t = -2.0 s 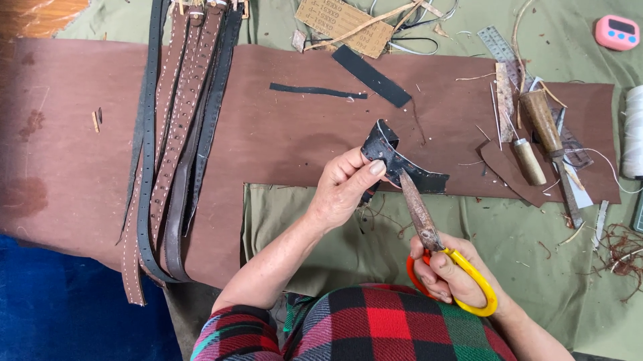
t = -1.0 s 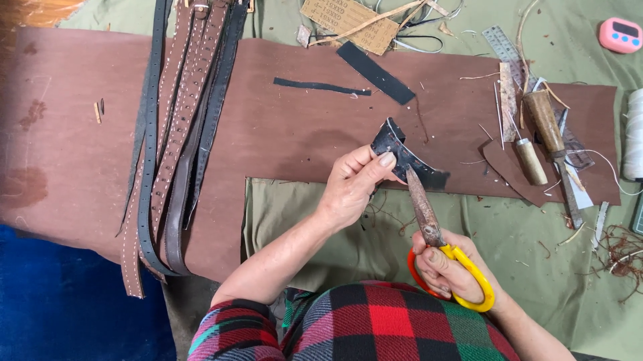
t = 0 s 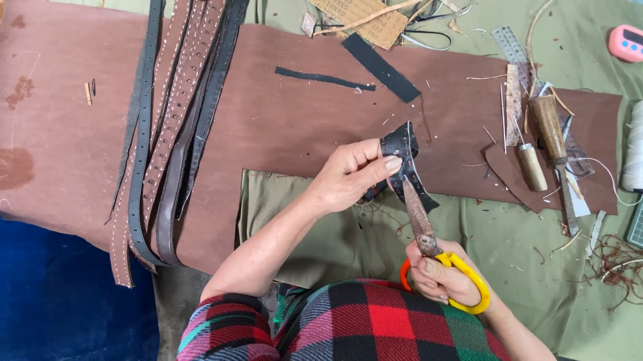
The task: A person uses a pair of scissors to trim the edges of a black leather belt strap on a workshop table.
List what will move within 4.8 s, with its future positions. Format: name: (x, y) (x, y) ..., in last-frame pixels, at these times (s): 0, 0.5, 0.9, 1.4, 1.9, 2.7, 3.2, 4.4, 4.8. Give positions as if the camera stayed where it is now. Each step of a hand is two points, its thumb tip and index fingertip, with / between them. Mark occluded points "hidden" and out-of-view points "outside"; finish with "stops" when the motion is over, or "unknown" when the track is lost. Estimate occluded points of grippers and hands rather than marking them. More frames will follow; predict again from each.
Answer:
scissors with red and yellow handles: (426, 243) (429, 242) (428, 241) (429, 245) (442, 247) (447, 226) (434, 225) (432, 220) (461, 177)
black leather belt with buckle: (396, 141) (395, 143) (396, 143) (397, 148) (404, 159) (389, 138) (384, 144) (374, 75) (396, 98)
left hand: (396, 160)/(382, 176) (397, 162)/(398, 180) (394, 162)/(390, 179) (392, 165)/(381, 182) (398, 177)/(382, 193) (391, 155)/(394, 167) (393, 166)/(400, 170) (396, 67)/(378, 55) (403, 95)/(402, 75)
right hand: (420, 263)/(416, 266) (435, 261)/(414, 263) (431, 259)/(413, 261) (422, 265)/(414, 266) (446, 269)/(432, 266) (465, 261)/(428, 236) (448, 250)/(415, 239) (433, 233)/(419, 235) (453, 196)/(442, 193)

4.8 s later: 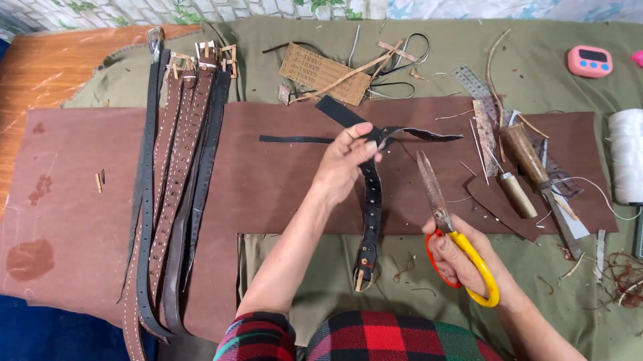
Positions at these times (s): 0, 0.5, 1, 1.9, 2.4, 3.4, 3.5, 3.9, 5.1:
scissors with red and yellow handles: (442, 219) (449, 238) (459, 229) (452, 225) (450, 222) (444, 214) (445, 212) (445, 229) (445, 233)
black leather belt with buckle: (369, 150) (385, 189) (389, 197) (384, 199) (383, 200) (378, 203) (378, 203) (377, 217) (385, 225)
left hand: (374, 147)/(371, 129) (391, 190)/(391, 179) (389, 202)/(391, 188) (385, 203)/(386, 191) (383, 202)/(383, 190) (377, 195)/(376, 183) (377, 195)/(379, 184) (376, 209)/(381, 198) (385, 223)/(385, 212)
right hand: (437, 239)/(428, 235) (434, 278)/(451, 230) (438, 254)/(465, 213) (442, 243)/(457, 210) (443, 239)/(457, 211) (461, 223)/(453, 208) (472, 220)/(455, 209) (431, 261)/(454, 221) (427, 260)/(452, 222)

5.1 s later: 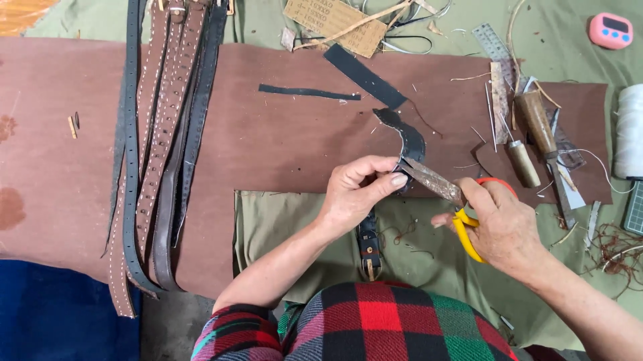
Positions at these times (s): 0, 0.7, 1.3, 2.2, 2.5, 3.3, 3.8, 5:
scissors with red and yellow handles: (454, 196) (468, 195) (509, 118) (524, 154) (498, 164) (478, 196) (486, 171) (496, 189)
black leather belt with buckle: (400, 183) (392, 177) (419, 200) (403, 191) (405, 195) (383, 189) (407, 207) (407, 221)
left hand: (401, 181)/(402, 169) (392, 179)/(400, 155) (418, 220)/(424, 186) (366, 211)/(377, 192) (410, 213)/(415, 193) (401, 186)/(406, 177) (414, 212)/(428, 196) (380, 207)/(397, 212)
right hand: (433, 222)/(463, 185) (443, 221)/(466, 184) (462, 147)/(476, 118) (462, 167)/(497, 146) (447, 178)/(480, 158) (482, 219)/(453, 191) (469, 187)/(461, 174) (448, 208)/(467, 183)

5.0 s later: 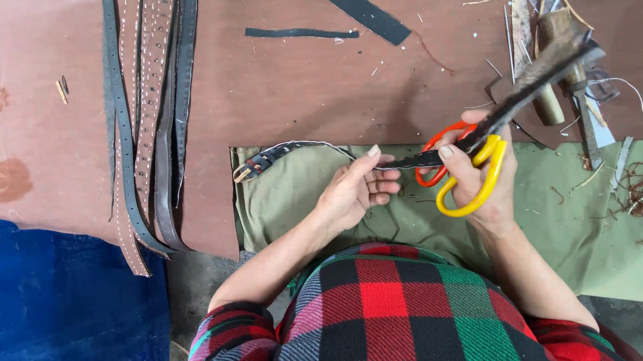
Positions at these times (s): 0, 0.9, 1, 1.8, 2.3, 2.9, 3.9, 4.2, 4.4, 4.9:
scissors with red and yellow handles: (499, 118) (490, 114) (490, 116) (417, 179) (416, 180) (415, 184) (412, 185) (408, 186) (411, 183) (416, 109)
black leather belt with buckle: (402, 163) (388, 137) (382, 131) (353, 114) (353, 114) (348, 122) (348, 132) (342, 130) (344, 125) (346, 41)
left hand: (374, 151)/(394, 157) (375, 150)/(364, 122) (369, 143)/(361, 119) (367, 121)/(358, 99) (370, 118)/(360, 94) (363, 126)/(356, 104) (359, 128)/(353, 108) (355, 124)/(355, 110) (358, 119)/(357, 106) (375, 28)/(374, 10)
right hand: (445, 144)/(467, 116) (474, 139)/(469, 125) (515, 146)/(468, 152) (451, 202)/(400, 182) (451, 201)/(397, 185) (428, 202)/(397, 191) (399, 205)/(399, 194) (399, 203)/(393, 196) (399, 200)/(397, 193) (414, 119)/(396, 131)

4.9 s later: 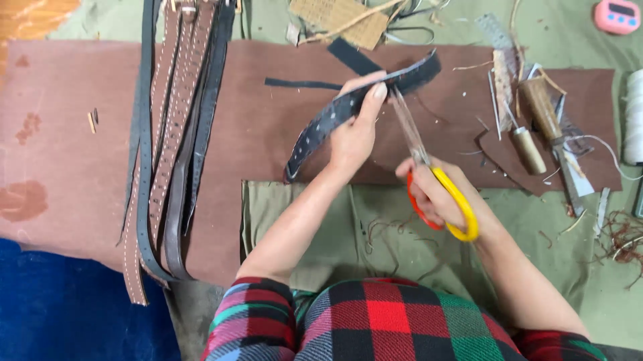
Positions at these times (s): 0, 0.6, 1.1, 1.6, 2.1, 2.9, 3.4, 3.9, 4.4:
scissors with red and yellow handles: (419, 155) (396, 115) (398, 111) (403, 115) stops
black leather belt with buckle: (360, 96) (351, 76) (354, 73) stops
left hand: (385, 88)/(385, 73) (361, 67)/(361, 61) (364, 65)/(368, 61) (367, 67)/(369, 64) (365, 68)/(369, 66) (371, 67)/(375, 63) (367, 65)/(373, 63) (365, 66)/(366, 58) (367, 64)/(369, 56)
right hand: (417, 164)/(401, 173) (389, 117)/(392, 144) (386, 117)/(401, 140) (394, 122)/(407, 141) (425, 109)/(391, 143) (395, 122)/(396, 144) (401, 118)/(398, 140) (423, 113)/(389, 144) (430, 111)/(390, 144)

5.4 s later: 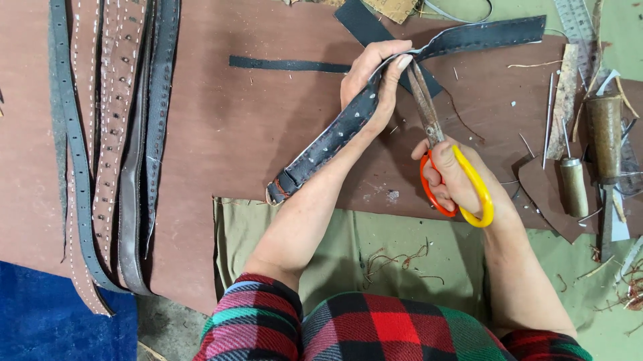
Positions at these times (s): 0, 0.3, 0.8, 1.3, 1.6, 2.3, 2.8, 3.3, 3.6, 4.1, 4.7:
left hand: (403, 58)/(410, 48) (406, 62)/(412, 55) (409, 66)/(413, 61) (407, 65)/(409, 57) (396, 58)/(400, 50) (395, 56)/(400, 46) (398, 59)/(403, 48) (401, 57)/(405, 43) (396, 57)/(400, 42) stops
right hand: (439, 139)/(416, 161) (446, 132)/(415, 162) (417, 160)/(436, 168) (415, 160)/(422, 171) (483, 131)/(424, 171) (433, 147)/(417, 163) (411, 158)/(430, 163) (425, 150)/(431, 160) (462, 138)/(419, 159) (466, 143)/(409, 173) (469, 142)/(407, 165)

